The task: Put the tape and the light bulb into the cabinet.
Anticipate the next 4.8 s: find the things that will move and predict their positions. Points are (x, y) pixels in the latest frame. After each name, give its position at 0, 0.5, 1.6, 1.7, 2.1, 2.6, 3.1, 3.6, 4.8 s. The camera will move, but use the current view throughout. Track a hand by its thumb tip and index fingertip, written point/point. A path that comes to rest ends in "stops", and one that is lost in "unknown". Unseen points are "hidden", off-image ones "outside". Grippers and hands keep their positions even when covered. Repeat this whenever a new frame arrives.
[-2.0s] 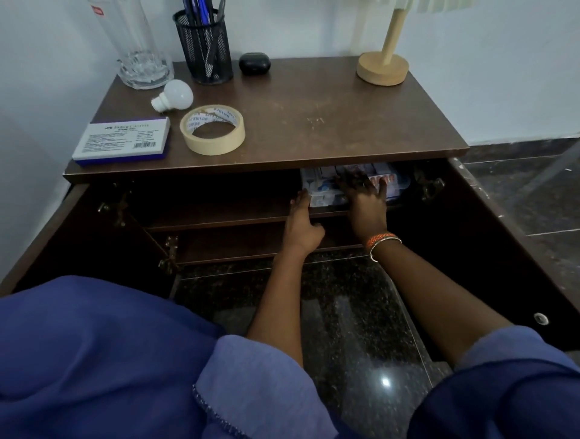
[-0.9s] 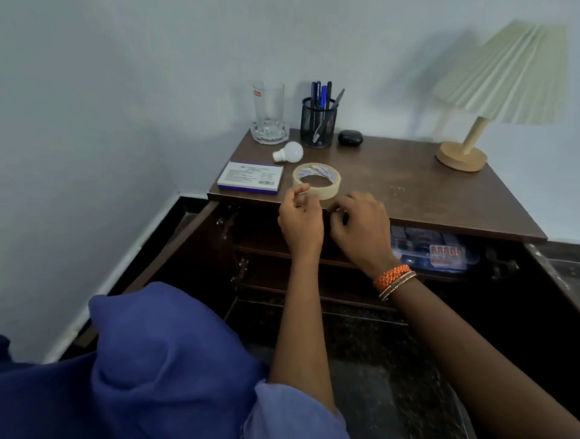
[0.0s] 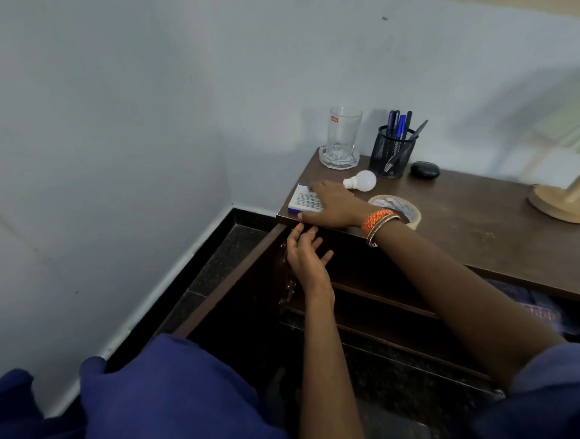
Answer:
flat white and blue box: (310, 201) (310, 200) (401, 318) (395, 314) (387, 275) (391, 269) (392, 273) (401, 278) (401, 278)
roll of beige masking tape: (397, 211) (397, 211) (397, 211) (397, 211) (397, 211) (397, 211) (397, 211) (397, 211) (386, 238)
left hand: (307, 232)/(301, 223) (309, 234)/(318, 223) (384, 301)/(390, 307) (373, 303)/(379, 306) (368, 307)/(364, 301) (370, 308)/(368, 303) (365, 300)/(370, 296) (363, 267)/(369, 262) (341, 253)/(350, 244)
right hand: (298, 215)/(312, 190) (299, 214)/(305, 185) (392, 340)/(394, 298) (386, 337)/(390, 296) (382, 294)/(390, 262) (389, 290)/(393, 258) (381, 288)/(395, 263) (385, 273)/(373, 251) (372, 256)/(374, 218)

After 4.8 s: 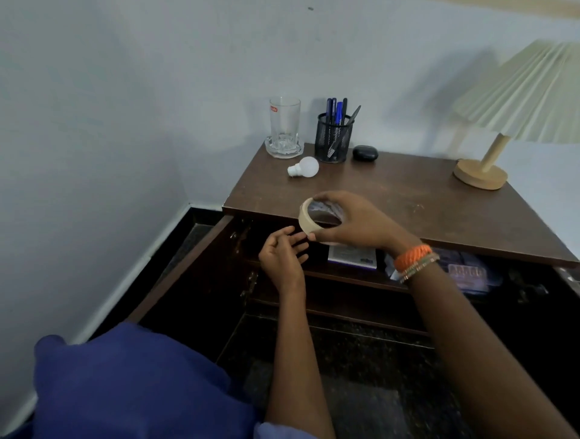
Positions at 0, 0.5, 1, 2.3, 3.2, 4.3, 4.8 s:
roll of beige masking tape: (322, 218) (285, 271) (297, 245) stops
white light bulb: (304, 167) (304, 167) (304, 167) (304, 167) (298, 172) (269, 237) (267, 234)
left hand: (284, 237)/(292, 228) (255, 287)/(262, 282) (259, 282)/(266, 281) (259, 223)/(254, 203) (235, 210)/(230, 189) (222, 240)/(219, 197) (230, 242)/(219, 196)
right hand: (310, 236)/(312, 201) (270, 289)/(276, 263) (283, 258)/(293, 242) (289, 179)/(282, 168) (291, 178)/(297, 165) (267, 245)/(267, 241) (262, 246)/(266, 246)

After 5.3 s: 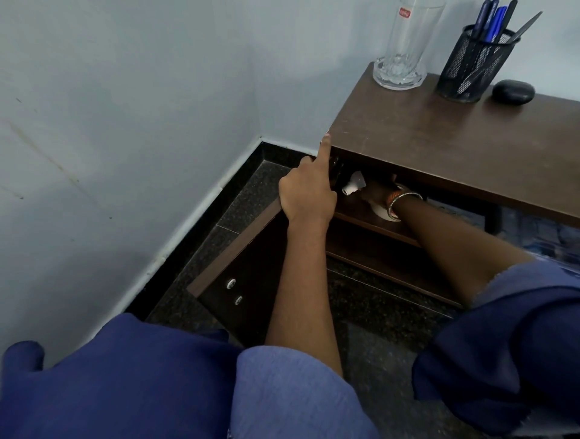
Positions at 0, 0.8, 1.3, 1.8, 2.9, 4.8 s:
brown wooden cabinet door: (252, 272) (252, 272) (252, 272) (252, 272) (252, 272) (279, 276)
left hand: (323, 187)/(324, 128) (321, 186)/(323, 130) (375, 192)/(382, 173) outside outside (228, 212)/(238, 207)
right hand: (352, 195)/(353, 195) (356, 198)/(354, 198) (433, 224)/(408, 203) outside outside (241, 218)/(306, 209)

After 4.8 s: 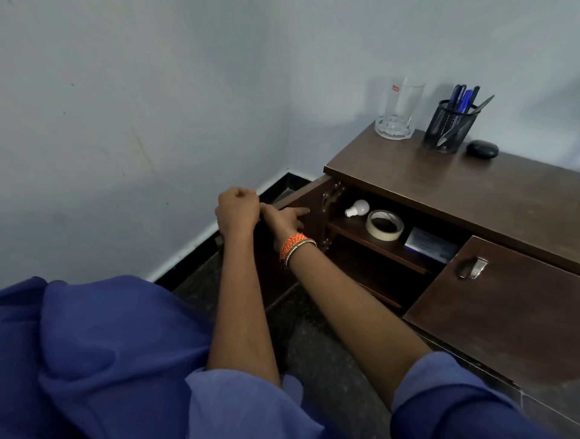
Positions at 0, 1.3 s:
brown wooden cabinet door: (276, 244) (359, 259)
left hand: (250, 195)/(257, 195) (388, 282)/(388, 286)
right hand: (258, 207)/(307, 213) (399, 272)/(407, 273)

